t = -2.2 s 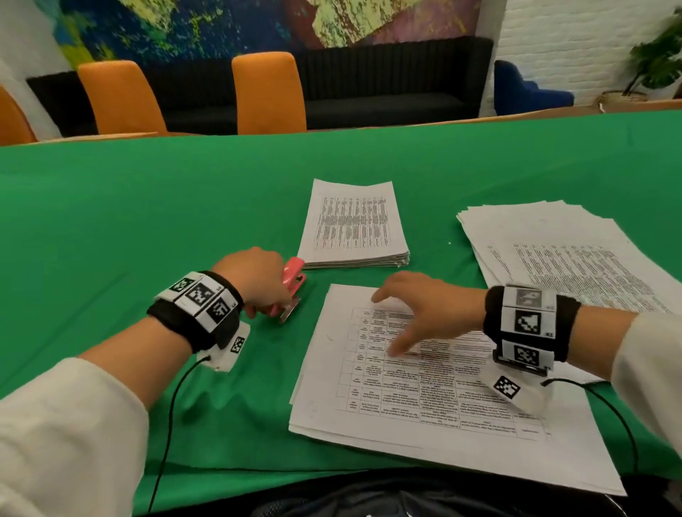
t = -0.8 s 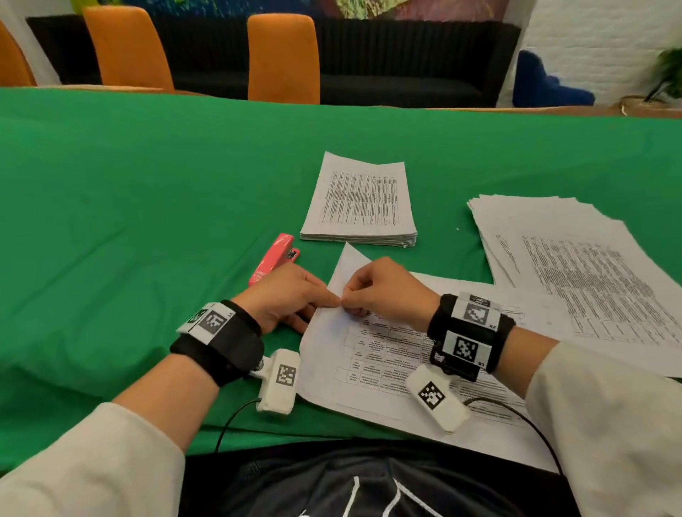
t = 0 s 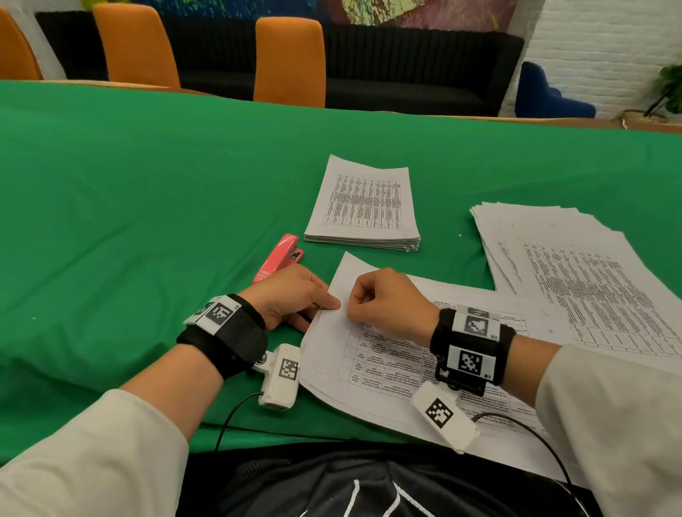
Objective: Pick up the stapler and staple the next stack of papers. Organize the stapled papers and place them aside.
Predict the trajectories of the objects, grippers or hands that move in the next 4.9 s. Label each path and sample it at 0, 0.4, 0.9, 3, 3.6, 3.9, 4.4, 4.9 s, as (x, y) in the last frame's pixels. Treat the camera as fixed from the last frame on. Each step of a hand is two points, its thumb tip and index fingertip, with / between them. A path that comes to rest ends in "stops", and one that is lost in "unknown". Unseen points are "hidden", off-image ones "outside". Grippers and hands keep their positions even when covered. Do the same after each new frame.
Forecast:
set of printed sheets: (421, 362) (420, 358) (418, 359) (407, 348) (453, 314) (441, 198) (400, 238) (401, 241)
left hand: (336, 307)/(331, 308) (337, 306)/(326, 310) (338, 313)/(329, 312) (338, 316)/(324, 310) (347, 282)/(342, 279) (309, 206)/(318, 191) (310, 219)/(301, 202) (321, 201)/(297, 187)
right hand: (354, 313)/(355, 314) (353, 305)/(355, 311) (344, 299)/(347, 310) outside (593, 281)/(596, 244) (547, 223)/(528, 208) (506, 224)/(496, 216) (498, 203)/(497, 198)

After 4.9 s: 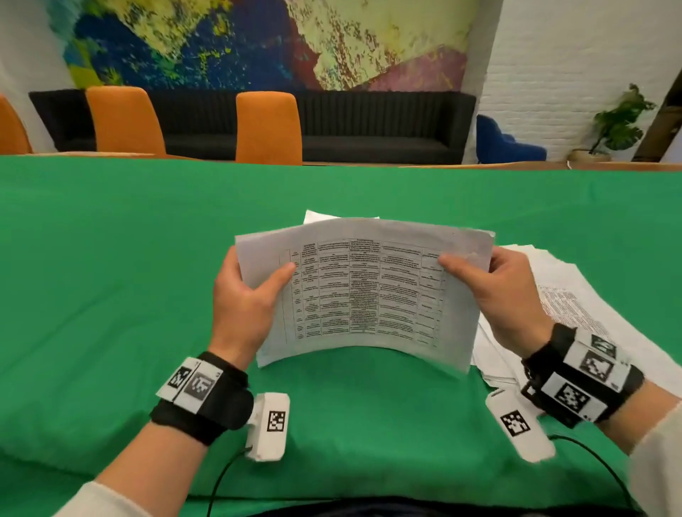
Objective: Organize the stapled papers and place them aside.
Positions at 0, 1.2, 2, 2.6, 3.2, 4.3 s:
set of printed sheets: (364, 293) (373, 265) (377, 214) (370, 244) (368, 206) (379, 215)
left hand: (291, 262)/(269, 251) (300, 260)/(307, 259) (334, 195)/(335, 176) (337, 252)/(337, 235) (328, 236)/(333, 226) (318, 219)/(322, 201)
right hand: (445, 255)/(444, 250) (443, 265)/(435, 256) (422, 191)/(416, 176) (401, 241)/(399, 231) (403, 228)/(399, 215) (432, 240)/(420, 233)

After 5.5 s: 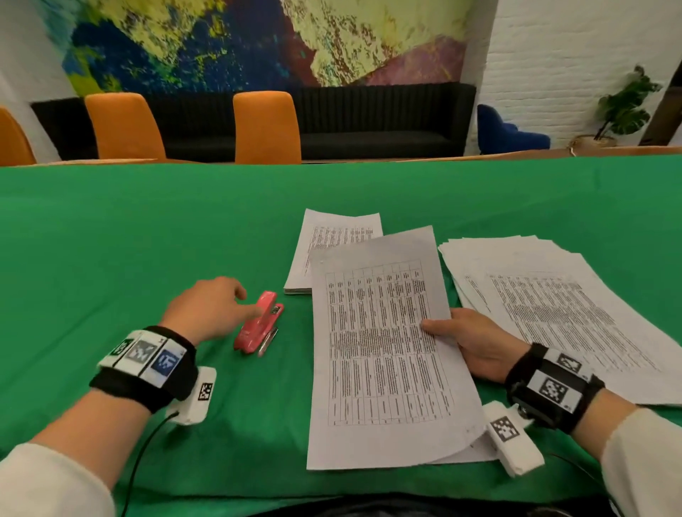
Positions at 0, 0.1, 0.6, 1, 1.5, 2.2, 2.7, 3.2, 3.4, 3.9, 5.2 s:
pink stapler: (259, 323) (262, 320) (267, 315) (232, 248) (313, 197) (313, 230) (308, 229) (288, 264) (281, 319) (264, 345) (264, 345)
set of printed sheets: (384, 346) (383, 346) (383, 325) (388, 342) (390, 346) (394, 344) (393, 344) (399, 336) (403, 315) (365, 212) (337, 244)
left hand: (266, 309)/(247, 304) (263, 338)/(245, 336) (261, 321)/(250, 316) (229, 231)/(234, 237) (329, 183)/(324, 193) (328, 220)/(328, 244) (328, 219)/(325, 248) (307, 260)/(298, 263) (292, 329)/(286, 326) (319, 260)/(324, 243) (297, 289)/(308, 260)
right hand: (422, 326)/(411, 322) (421, 326)/(410, 322) (425, 311)/(412, 302) (427, 320)/(416, 318) (427, 323)/(414, 319) (429, 320)/(416, 318) (428, 320)/(416, 317) (435, 316)/(424, 314) (443, 302)/(433, 299) (403, 202)/(394, 199) (370, 292)/(370, 271)

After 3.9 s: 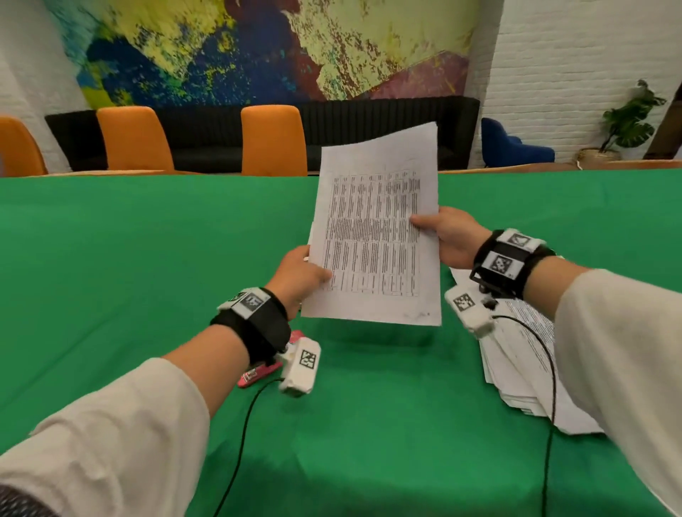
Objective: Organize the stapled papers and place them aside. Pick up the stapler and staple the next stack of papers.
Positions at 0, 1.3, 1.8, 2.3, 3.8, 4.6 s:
pink stapler: (264, 368) (264, 368) (264, 368) (264, 368) (309, 353) (359, 341)
set of printed sheets: (375, 229) (346, 261) (346, 262) stops
set of printed sheets: (533, 357) (533, 357) (533, 357) (533, 357) (457, 415) (461, 414)
left hand: (327, 277)/(332, 259) (304, 305)/(316, 275) (307, 306)/(314, 277) (308, 309)/(318, 278) (313, 364)/(331, 315) (356, 354)/(344, 345)
right hand: (413, 219)/(404, 215) (378, 308)/(378, 287) (373, 301)/(378, 290) (372, 298)/(378, 285) (414, 441)/(381, 387) (411, 443)/(375, 371)

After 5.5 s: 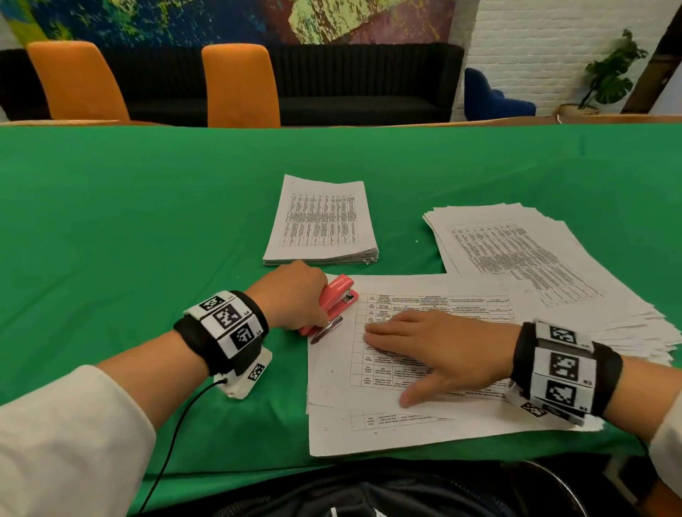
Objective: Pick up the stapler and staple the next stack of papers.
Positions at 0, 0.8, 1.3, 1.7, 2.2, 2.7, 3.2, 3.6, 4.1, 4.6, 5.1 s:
pink stapler: (332, 302) (318, 303) (369, 307) (377, 326) (355, 310) (338, 314) (309, 301) (295, 281) (289, 269) (260, 315) (263, 304)
set of printed sheets: (437, 357) (436, 357) (437, 358) (436, 356) (435, 359) (433, 360) (433, 356) (420, 356) (420, 356) (420, 356) (429, 350)
left hand: (327, 312)/(315, 303) (317, 319)/(302, 306) (360, 312)/(357, 297) (360, 326)/(366, 312) (348, 318)/(346, 305) (329, 327)/(324, 311) (312, 315)/(299, 307) (311, 292)/(289, 291) (310, 266)/(279, 278) (284, 308)/(253, 304) (360, 405)/(382, 349)
right hand: (396, 395)/(365, 331) (362, 387)/(333, 340) (396, 365)/(397, 276) (409, 366)/(398, 282) (411, 365)/(394, 287) (411, 365)/(394, 287) (388, 353)/(382, 287) (307, 296)/(315, 310) (307, 306)/(303, 321) (451, 344)/(444, 342) outside/(675, 491)

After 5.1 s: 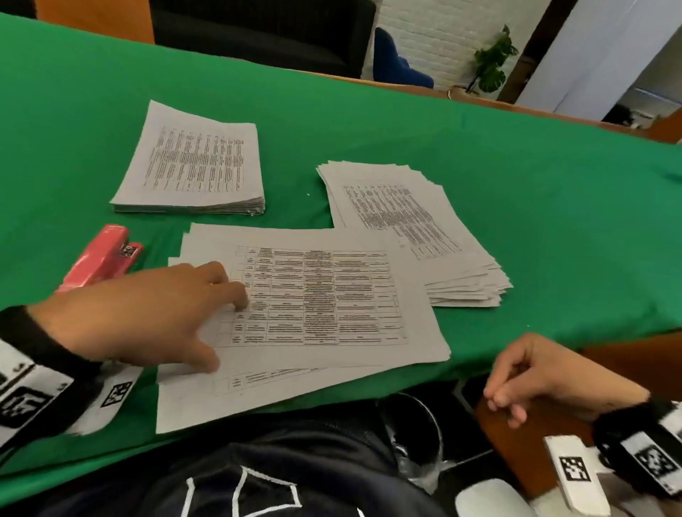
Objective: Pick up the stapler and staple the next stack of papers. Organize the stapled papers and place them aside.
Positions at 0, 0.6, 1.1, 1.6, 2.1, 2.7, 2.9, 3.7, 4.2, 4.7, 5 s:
set of printed sheets: (309, 304) (311, 307) (311, 305) (315, 311) (325, 310) (329, 322) (295, 269) (246, 129) (231, 136) (224, 147) (218, 45)
left hand: (227, 367)/(258, 305) (230, 371)/(259, 306) (227, 368)/(256, 307) (221, 371)/(249, 303) (225, 309)/(237, 264) (144, 257)/(137, 241) (127, 236)/(143, 218) (85, 40)/(80, 18) outside (128, 40)/outside outside
right hand: (495, 411)/(491, 400) (453, 424)/(449, 426) (431, 417)/(424, 420) (330, 264)/(313, 246) (293, 263)/(298, 237) (302, 280)/(305, 266) (316, 220)/(322, 213) (318, 130)/(320, 104) (288, 110)/(292, 83) (286, 64)/(286, 50) outside

